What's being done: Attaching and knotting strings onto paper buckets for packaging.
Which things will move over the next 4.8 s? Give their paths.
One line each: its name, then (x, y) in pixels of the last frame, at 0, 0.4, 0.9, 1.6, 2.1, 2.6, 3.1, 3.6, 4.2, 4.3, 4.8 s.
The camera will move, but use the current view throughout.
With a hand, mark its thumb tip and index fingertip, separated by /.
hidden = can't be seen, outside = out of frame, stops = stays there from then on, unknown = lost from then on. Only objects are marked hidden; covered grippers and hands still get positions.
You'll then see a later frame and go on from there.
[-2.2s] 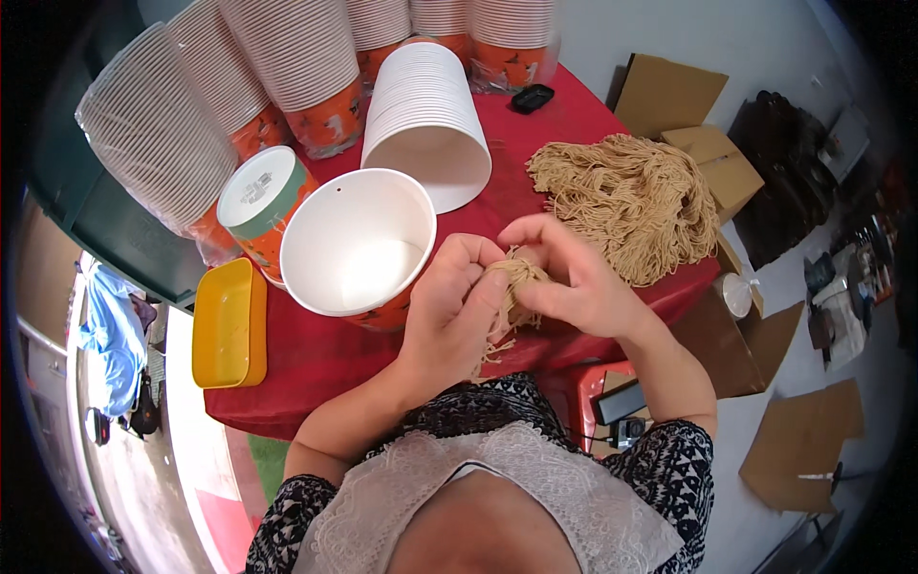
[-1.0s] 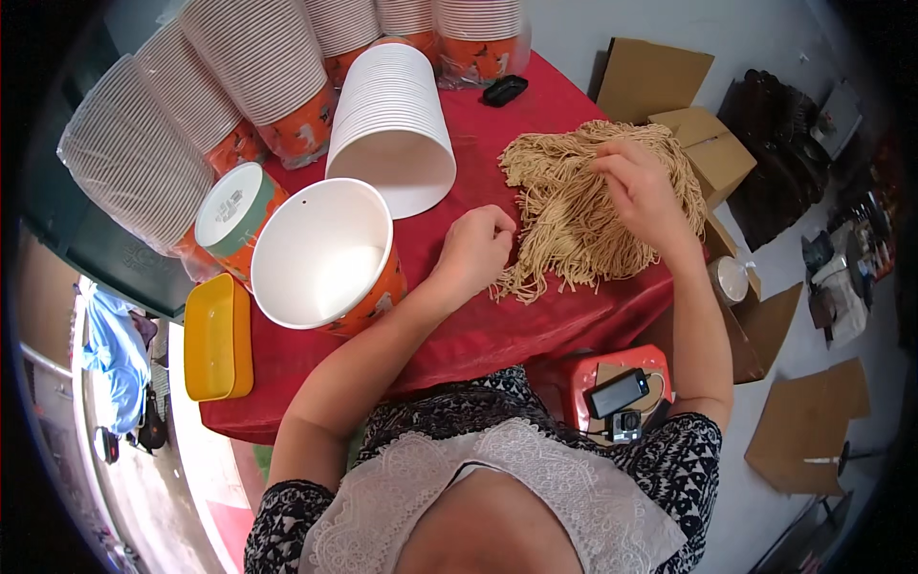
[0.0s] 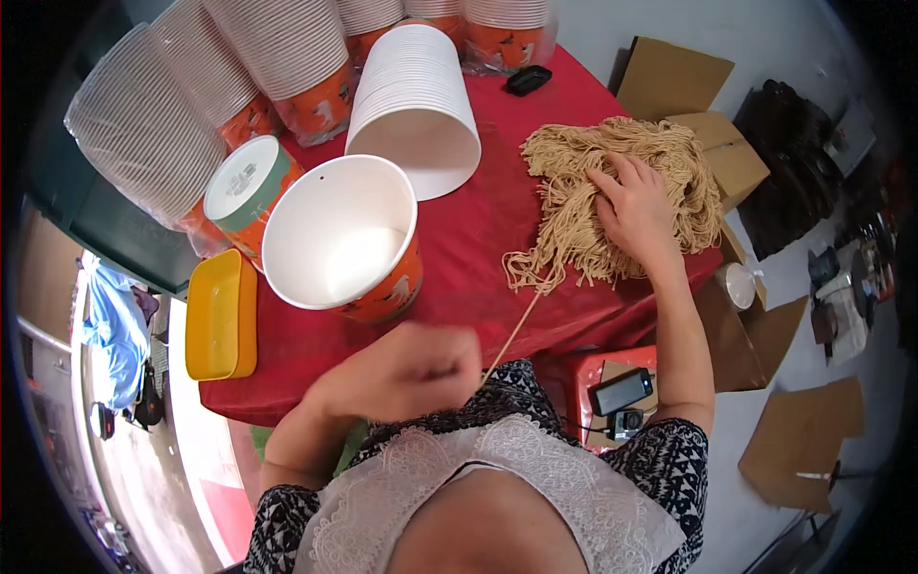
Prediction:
orange patterned paper bucket: (344, 238) (344, 238) (344, 238) (344, 238) (347, 242) (359, 247) (355, 249) (354, 243) (361, 228) (365, 232) (381, 245)
single tan string: (514, 334) (485, 353) (418, 336) (391, 357) (420, 328) (434, 327) (428, 316) (431, 319) (445, 333) (449, 333) (443, 328)
left hand: (461, 386)/(450, 392) (416, 386)/(415, 384) (371, 360)/(370, 355) (367, 355)/(360, 360) (335, 315)/(325, 299) (364, 327)/(358, 316) (363, 301)/(375, 279) (391, 312)/(392, 302) (397, 322)/(388, 320) (405, 324)/(394, 322) (424, 314)/(417, 313)
right hand: (603, 196)/(595, 170) (569, 241)/(546, 200) (455, 329)/(453, 341) (402, 359)/(403, 362) (420, 332)/(435, 341) (435, 331)/(456, 343) (429, 320)/(448, 332) (428, 293)/(433, 321) (434, 294)/(434, 324) (433, 292)/(432, 320) (452, 345)/(458, 340)

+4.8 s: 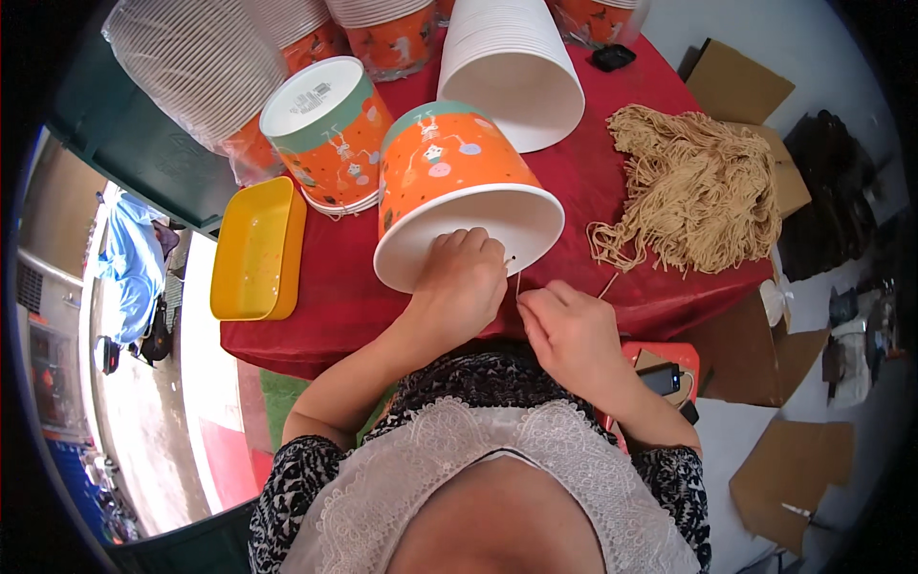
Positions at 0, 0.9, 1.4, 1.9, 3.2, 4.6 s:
orange patterned paper bucket: (462, 191) (489, 180) (472, 186) (474, 185) (465, 187) (458, 193)
single tan string: (518, 288) (531, 271) (526, 274) (509, 327) (514, 310) (508, 307)
left hand: (497, 271)/(490, 270) (518, 263)/(513, 262) (513, 264)/(510, 259) (515, 267)/(508, 261) (507, 272)/(501, 264) (498, 265)/(491, 257)
right hand: (527, 308)/(534, 303) (546, 272)/(542, 267) (541, 298)/(538, 283) (564, 306)/(566, 286) (529, 255)/(527, 241) (525, 260)/(519, 243)

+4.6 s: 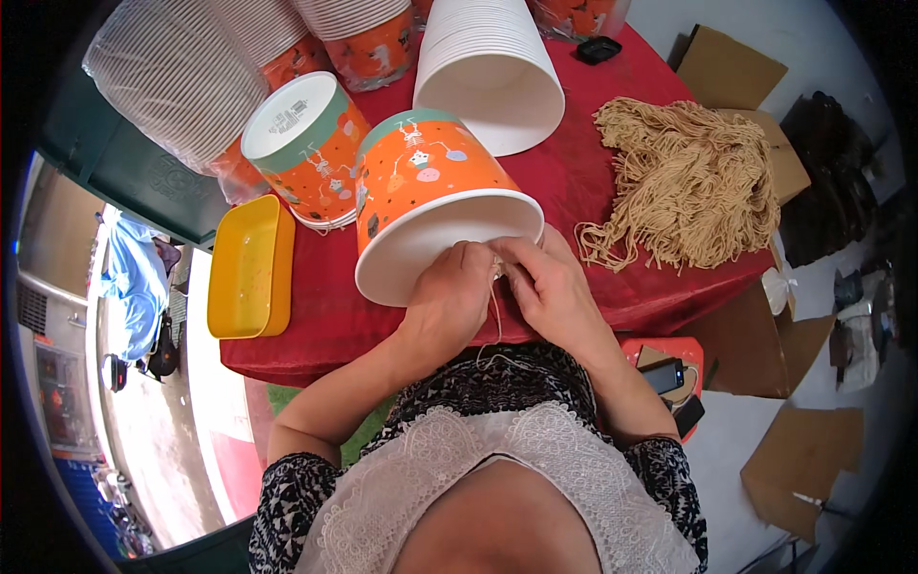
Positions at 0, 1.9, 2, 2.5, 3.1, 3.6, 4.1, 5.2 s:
orange patterned paper bucket: (442, 201) (445, 202) (446, 202) (443, 204) (439, 203) (423, 219) (445, 206) (460, 197)
left hand: (486, 271)/(478, 263) (485, 262)/(478, 260) (485, 263)/(478, 261) (484, 270)/(479, 267) (480, 263)/(475, 260) (490, 271)/(487, 277) (509, 261)/(501, 270) (506, 276)/(500, 270)
right hand: (512, 265)/(505, 249) (517, 284)/(517, 275) (520, 282)/(518, 268) (512, 275)/(510, 260) (531, 309)/(523, 288) (533, 293)/(523, 274) (530, 294)/(529, 278) (533, 279)/(528, 265)

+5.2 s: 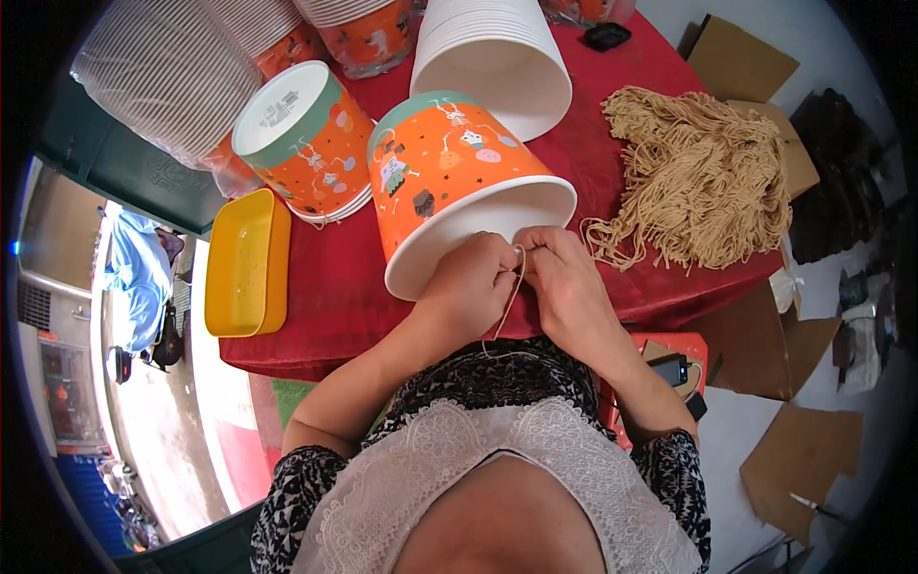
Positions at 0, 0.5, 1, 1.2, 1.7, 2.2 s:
orange patterned paper bucket: (462, 189) (467, 185) (457, 189) (457, 188) (449, 194) (442, 196)
single tan string: (509, 303) (511, 310) (523, 313) (521, 315) (511, 323) (508, 327)
right hand: (537, 276)/(532, 261) (527, 266)/(528, 258) (536, 289)/(542, 279) (532, 284)/(544, 263) (518, 277)/(524, 253) (509, 279)/(519, 253)

